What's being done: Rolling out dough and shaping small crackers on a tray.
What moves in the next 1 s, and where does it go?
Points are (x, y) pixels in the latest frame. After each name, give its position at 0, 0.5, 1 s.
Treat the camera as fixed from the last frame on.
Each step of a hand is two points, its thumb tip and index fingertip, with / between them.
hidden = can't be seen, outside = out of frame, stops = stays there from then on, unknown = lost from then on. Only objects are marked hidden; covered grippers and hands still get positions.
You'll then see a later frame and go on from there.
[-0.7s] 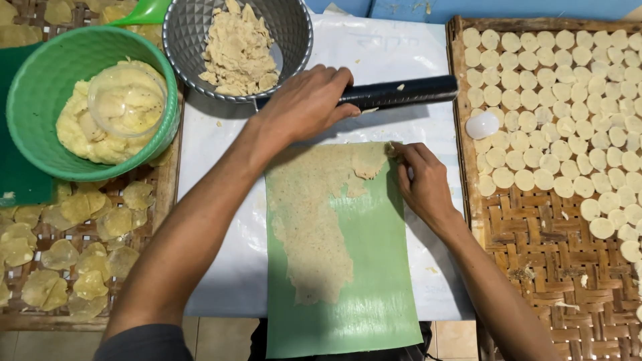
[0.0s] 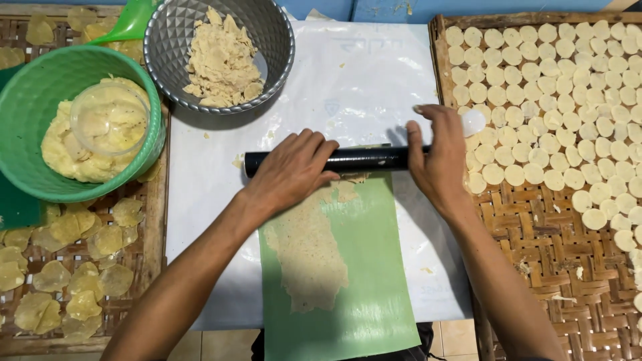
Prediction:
black rolling pin: (343, 159) (336, 150) (337, 171)
left hand: (339, 177)/(335, 145) (336, 144)/(325, 116) (327, 152)/(312, 123)
right hand: (411, 122)/(416, 110) (367, 103)/(377, 78) (373, 143)/(382, 111)

